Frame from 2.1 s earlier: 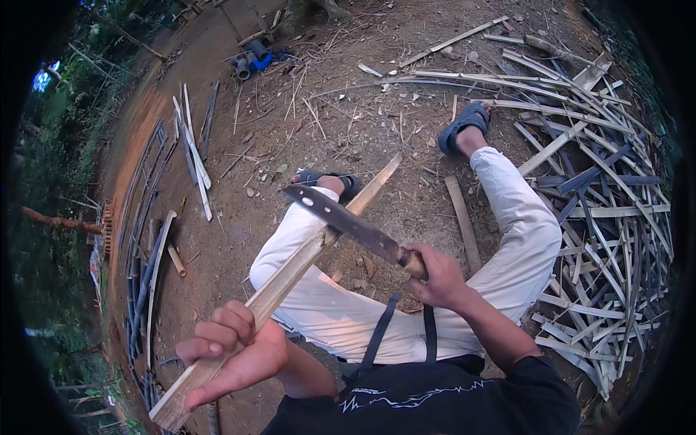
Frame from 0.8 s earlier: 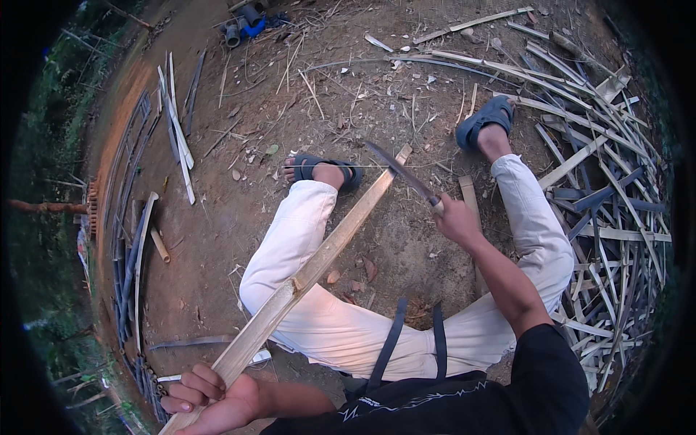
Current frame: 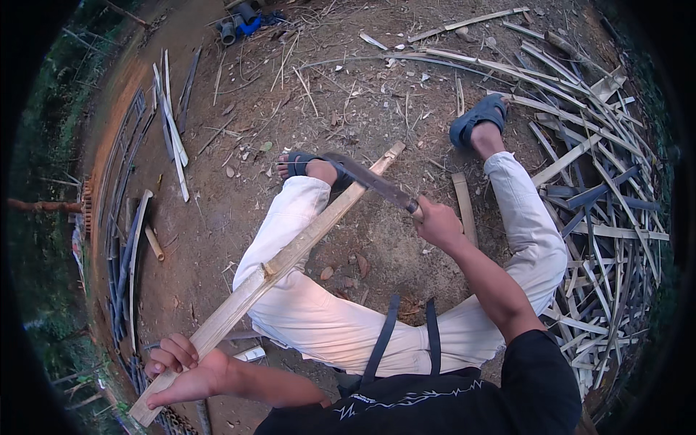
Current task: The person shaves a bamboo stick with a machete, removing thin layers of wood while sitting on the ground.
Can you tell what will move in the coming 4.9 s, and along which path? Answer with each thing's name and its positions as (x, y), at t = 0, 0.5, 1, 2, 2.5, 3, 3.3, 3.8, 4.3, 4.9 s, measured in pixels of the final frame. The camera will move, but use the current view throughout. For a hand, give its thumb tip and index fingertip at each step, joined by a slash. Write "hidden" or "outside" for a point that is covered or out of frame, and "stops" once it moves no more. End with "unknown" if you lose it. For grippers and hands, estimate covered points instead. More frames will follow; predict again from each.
long split bamboo strip: (278, 266) (282, 263) (290, 273) (282, 268) (279, 262) (271, 266) (264, 265) (235, 255) (200, 203) (402, 135)
machete with wooden handle: (383, 188) (427, 167) (413, 173) (403, 172) (424, 166) (403, 170) (409, 171) (421, 190) (443, 218) (443, 218)
left hand: (145, 402)/(159, 362) (146, 402)/(160, 358) (167, 431)/(181, 392) (153, 412)/(171, 373) (146, 399)/(161, 359) (156, 404)/(162, 356) (149, 394)/(152, 345) (106, 380)/(113, 325) unknown
right hand: (421, 217)/(424, 206) (437, 203)/(442, 193) (428, 217)/(431, 205) (435, 204)/(436, 193) (439, 199)/(443, 191) (428, 210)/(431, 198) (434, 207)/(437, 194) (431, 228)/(439, 219) (384, 247)/(384, 218) (394, 153)/(393, 158)

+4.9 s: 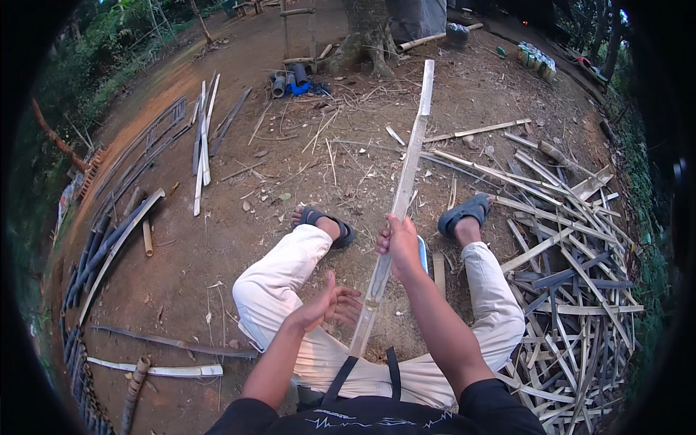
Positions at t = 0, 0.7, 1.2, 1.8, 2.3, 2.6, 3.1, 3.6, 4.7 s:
long split bamboo strip: (400, 204) (388, 246) (402, 230) (405, 223) (366, 236) (350, 218) (335, 231) (349, 240) (341, 248)
machete with wooden handle: (422, 253) (422, 253) (422, 253) (422, 253) (422, 253) (420, 262) (423, 271) (313, 288) (347, 290)
left hand: (332, 265)/(359, 290) (354, 321)/(363, 334) (282, 324)/(275, 310) (322, 342)/(328, 350) (275, 351)/(267, 270) (191, 270)/(246, 257) (201, 278)/(246, 278) (215, 300)/(257, 299) (223, 309)/(259, 311)
right hand: (392, 215)/(391, 219) (392, 250)/(381, 253) (405, 226)/(393, 228) (407, 222)/(396, 224) (370, 227)/(351, 230) (398, 280)/(412, 276) (412, 300)/(420, 299) (375, 335)/(377, 314) (401, 298)/(405, 289)

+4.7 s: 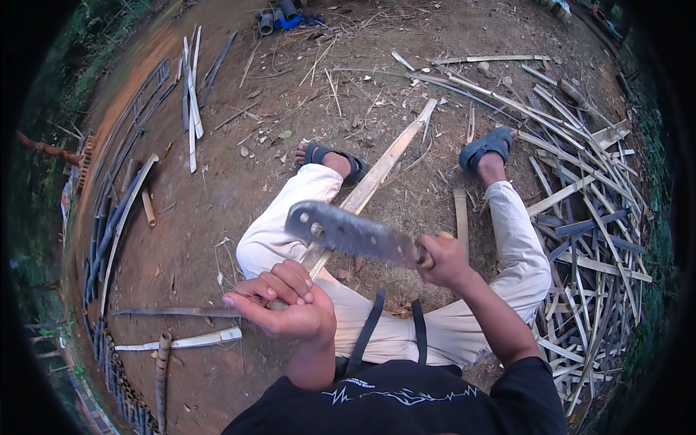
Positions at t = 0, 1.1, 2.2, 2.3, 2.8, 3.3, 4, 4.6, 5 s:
long split bamboo strip: (359, 198) (355, 194) (320, 233) (318, 232) (315, 237) (308, 217) (298, 205) (291, 210) (299, 207)
machete with wooden handle: (364, 238) (405, 171) (410, 176) (393, 187) (374, 207) (399, 165) (429, 155) (388, 176) (420, 160)
left hand: (222, 298)/(265, 293) (223, 290)/(259, 287) (140, 358)/(177, 368) (140, 362)/(175, 371) (139, 365)/(174, 373) (124, 337)/(152, 343) (116, 303)/(137, 308) (125, 304)/(141, 298) (129, 302)/(142, 298)
right hand: (425, 245)/(430, 235) (438, 211)/(443, 202) (428, 220)/(434, 209) (419, 228)/(424, 216) (418, 224)/(423, 214) (430, 196)/(434, 187) (437, 182)/(442, 178) (411, 214)/(415, 204) (430, 199)/(434, 188)

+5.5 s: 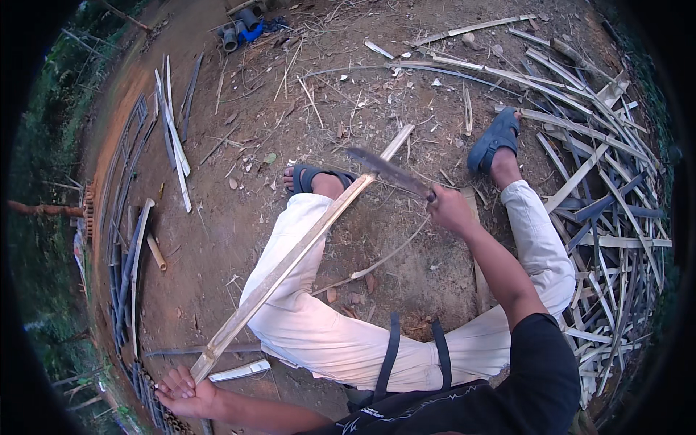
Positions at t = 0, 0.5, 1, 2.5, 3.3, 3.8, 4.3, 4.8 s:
long split bamboo strip: (290, 261) (292, 258) (286, 262) (333, 291) outside (376, 378) (371, 332) (360, 342)
machete with wooden handle: (397, 176) (413, 149) (413, 159) (354, 289) (406, 315) (356, 364) (376, 347) (426, 210)
left hand: (151, 387)/(163, 388) (156, 379)/(164, 377) (152, 387)/(164, 389) outside outside outside outside outside
right hand: (433, 205)/(435, 191) (432, 183)/(436, 175) (437, 194)/(443, 184) (397, 320)/(398, 300) (420, 357)/(433, 346) (418, 370)/(428, 360) (429, 339)/(437, 328) (444, 251)/(453, 246)

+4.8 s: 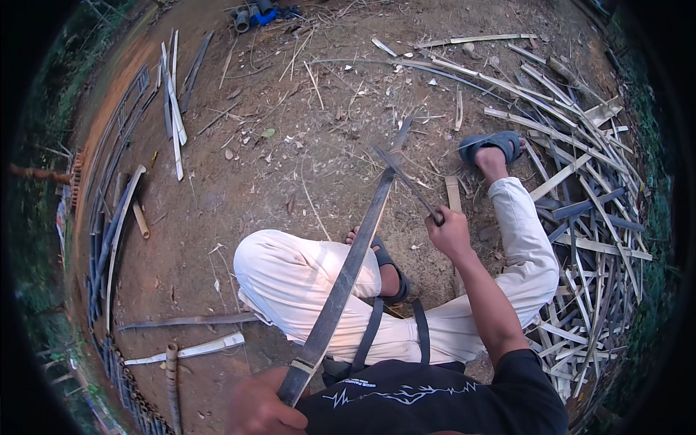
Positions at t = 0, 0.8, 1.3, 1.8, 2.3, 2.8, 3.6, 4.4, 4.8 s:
long split bamboo strip: (350, 272) (331, 243) (323, 216) (301, 223) (274, 239) (296, 262) (320, 251) (332, 230) (315, 243)
machete with wooden handle: (411, 186) (401, 153) (419, 141) (413, 171) (362, 218) (380, 184) (328, 288) (348, 258) (362, 205)
left hand: outside outside outside/(190, 422) (162, 432)/(160, 390) (115, 382)/(153, 379) (157, 408)/(200, 412) outside/(227, 432) (180, 433)/(221, 430) (171, 434)/(216, 429)
right hand: (426, 224)/(434, 221) (426, 181)/(433, 177) (432, 161)/(439, 162) (428, 206)/(436, 207) (390, 270)/(399, 257) (403, 231)/(414, 227) (393, 273)/(402, 262) (396, 249)/(406, 244) (398, 242)/(407, 236)

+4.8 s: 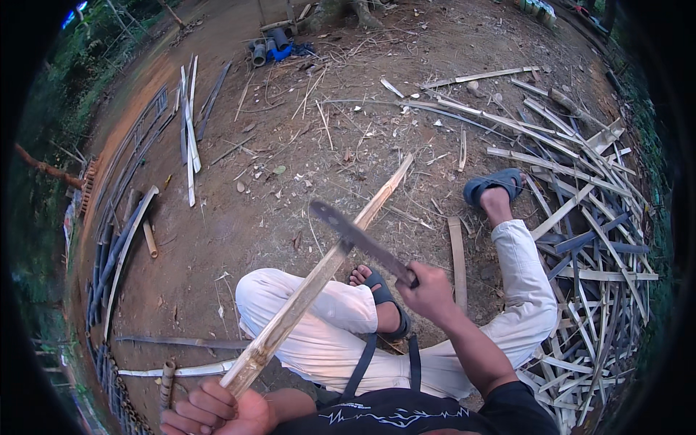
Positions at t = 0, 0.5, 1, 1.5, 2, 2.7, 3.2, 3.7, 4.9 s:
long split bamboo strip: (318, 278) (315, 262) (308, 253) (306, 250) (305, 242) (302, 244) (295, 238) (246, 205) (446, 171)
machete with wooden handle: (368, 245) (357, 232) (369, 215) (380, 204) (363, 221) (370, 220) (422, 186) (419, 255) (424, 280)
left hand: (162, 434)/outside (143, 407)/(186, 416) (133, 379)/(168, 392) (140, 373)/(169, 385) (135, 365)/(162, 380) (131, 362)/(156, 372) (127, 334)/(144, 347) (74, 241)/(100, 266) outside
right hand: (401, 281)/(410, 275) (394, 262)/(402, 255) (399, 246)/(408, 243) (398, 242)/(407, 240) (397, 242)/(405, 237) (401, 240)/(408, 235) (421, 212)/(427, 213) (419, 282)/(431, 278) (463, 161)/(430, 154)

